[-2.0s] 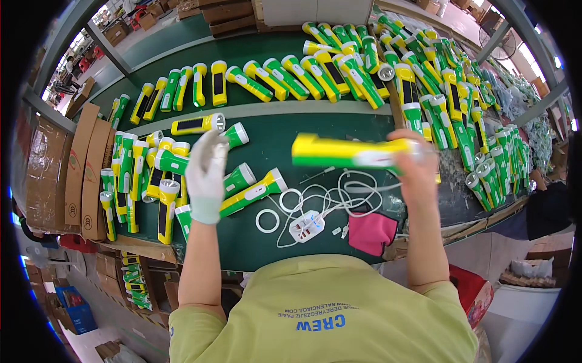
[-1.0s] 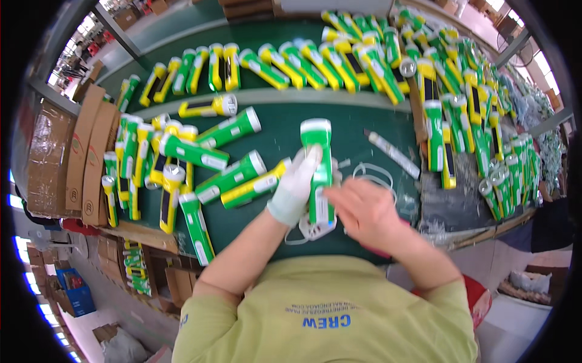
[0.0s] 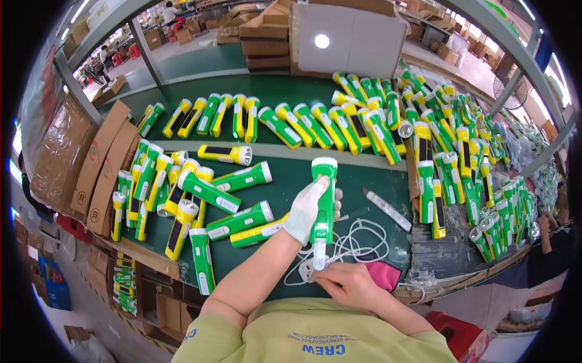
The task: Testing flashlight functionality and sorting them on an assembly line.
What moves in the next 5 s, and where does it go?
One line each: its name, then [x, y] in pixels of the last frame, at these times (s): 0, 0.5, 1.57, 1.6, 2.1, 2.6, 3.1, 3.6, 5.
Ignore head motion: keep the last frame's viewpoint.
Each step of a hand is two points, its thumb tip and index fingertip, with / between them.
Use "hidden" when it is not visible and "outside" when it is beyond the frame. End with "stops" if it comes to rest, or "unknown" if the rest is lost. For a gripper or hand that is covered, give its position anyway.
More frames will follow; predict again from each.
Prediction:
green and yellow flashlight: [323, 201] [326, 215] [322, 239] [324, 237] [317, 217] [335, 216] [447, 180] [357, 200] [354, 197]
white charging cable: [366, 240] [359, 237] [354, 244] [352, 244] [360, 240] [367, 228] [383, 229] [375, 242] [366, 239]
left hand: [325, 179]/[334, 183] [322, 198]/[337, 204] [329, 226]/[336, 216] [334, 228]/[333, 214] [307, 189]/[325, 193] [308, 190]/[345, 197] [339, 195]/[345, 189] [348, 169]/[373, 184] [356, 184]/[367, 188]
right hand: [323, 280]/[318, 274] [321, 277]/[315, 268] [355, 235]/[353, 232] [355, 234]/[353, 231] [373, 228]/[376, 230] [327, 260]/[340, 247] [435, 206]/[423, 209] [377, 223]/[363, 234] [351, 231]/[351, 226]

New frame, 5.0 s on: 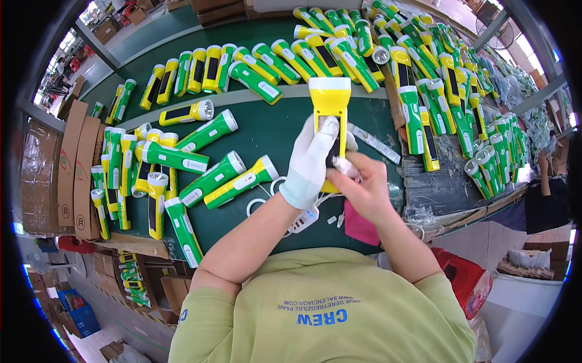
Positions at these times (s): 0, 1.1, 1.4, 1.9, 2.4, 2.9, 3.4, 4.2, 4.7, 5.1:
green and yellow flashlight: [329, 134] [457, 125] [445, 145] stops
green and yellow flashlight: [256, 83] [256, 83] [252, 81] [294, 94] [294, 107] [294, 115] [292, 100] [310, 138] [314, 139] [360, 190]
white charging cable: [350, 181] [387, 187] [389, 192] [375, 177] [364, 155] [326, 180] [351, 158] [345, 168] [347, 170] [377, 139]
left hand: [327, 118]/[342, 121] [284, 110]/[287, 101] [265, 97]/[279, 90] [246, 104]/[250, 93] [298, 95]/[305, 98] [293, 104]/[302, 111] [301, 85]/[307, 85] [295, 102]/[327, 126] [321, 131]/[327, 125] [360, 232]/[369, 195]
right hand: [331, 174]/[331, 168] [456, 132]/[464, 129] [445, 133]/[452, 130] [372, 94]/[360, 94] [372, 98]/[357, 94] [322, 145]/[314, 134] [313, 201]/[303, 197] [343, 126]/[338, 120] [353, 140]/[352, 133] [341, 210]/[362, 162]

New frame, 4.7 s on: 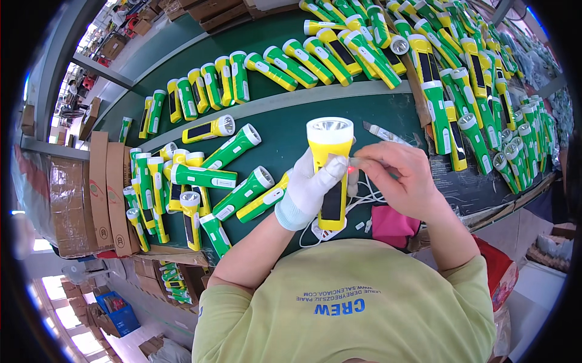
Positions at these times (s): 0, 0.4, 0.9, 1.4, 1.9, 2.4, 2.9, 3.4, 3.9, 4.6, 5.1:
green and yellow flashlight: [332, 172] [372, 234] [344, 163] [454, 83] [500, 97] hidden hidden hidden hidden hidden hidden
green and yellow flashlight: [270, 72] [270, 72] [270, 72] [270, 72] [269, 73] [329, 96] [405, 84] [309, 131] [312, 152] [316, 140] [332, 142]
white charging cable: [368, 192] [395, 170] [386, 185] [409, 190] [429, 181] [417, 205] [388, 200] [381, 189] [359, 202] [378, 178] [386, 174]
left hand: [340, 158]/[348, 144] [379, 251]/[390, 215] [337, 113]/[361, 126] [351, 128]/[347, 114] [290, 76]/[252, 71] [322, 109]/[320, 84] [245, 119]/[234, 101] [307, 115]/[319, 117] [305, 129]/[320, 135] [317, 115]/[328, 112] [340, 136]/[340, 131]
right hand: [374, 161]/[372, 154] [358, 241]/[379, 196] [393, 107]/[378, 105] [470, 110]/[470, 106] [500, 102]/[503, 108] [450, 116]/[449, 109] [438, 95]/[430, 80] [374, 161]/[375, 125] [356, 168]/[353, 162] [334, 225]/[329, 224] [335, 202]/[328, 196]

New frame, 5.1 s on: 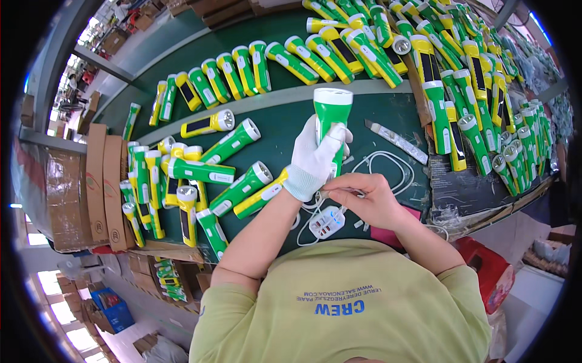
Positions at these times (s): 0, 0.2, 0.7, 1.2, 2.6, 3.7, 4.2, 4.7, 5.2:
green and yellow flashlight: [333, 134] [335, 148] [336, 170] [331, 165] [366, 193] [469, 89] hidden hidden hidden
green and yellow flashlight: [207, 124] [207, 124] [207, 124] [207, 124] [207, 124] [202, 124] [298, 113] [342, 145] [315, 141]
white charging cable: [387, 168] [364, 191] [365, 193] [361, 193] [408, 175] [426, 192] [394, 189] [388, 186] [389, 190]
left hand: [341, 128]/[340, 124] [326, 123]/[342, 127] [303, 127]/[345, 144] [332, 151]/[327, 136] [390, 199]/[388, 182] [208, 137]/[203, 113] [298, 127]/[298, 101] [294, 133]/[286, 116] [305, 116]/[325, 123]
right hand: [335, 196]/[327, 190] [364, 167]/[359, 162] [361, 150]/[357, 147] [365, 158]/[364, 157] [349, 157]/[354, 139] [469, 112]/[468, 113] [400, 153]/[403, 144] [381, 135]/[378, 127] [397, 151]/[392, 147]

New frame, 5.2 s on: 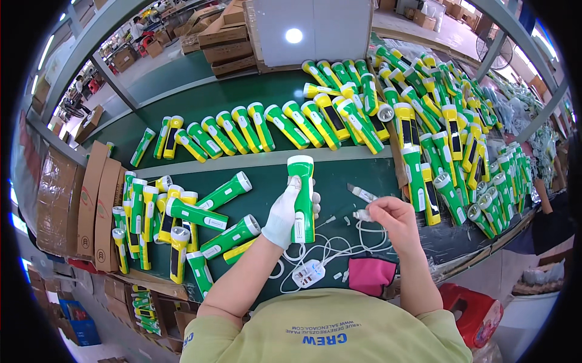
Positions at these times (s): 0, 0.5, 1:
green and yellow flashlight: [302, 200] [308, 203] [315, 205]
white charging cable: [366, 243] [339, 246] [364, 221]
left hand: [295, 177]/[312, 184] [305, 179]/[317, 186] [325, 192]/[330, 184]
right hand: [373, 209]/[369, 206] [335, 221]/[332, 217] [329, 252]/[326, 250]

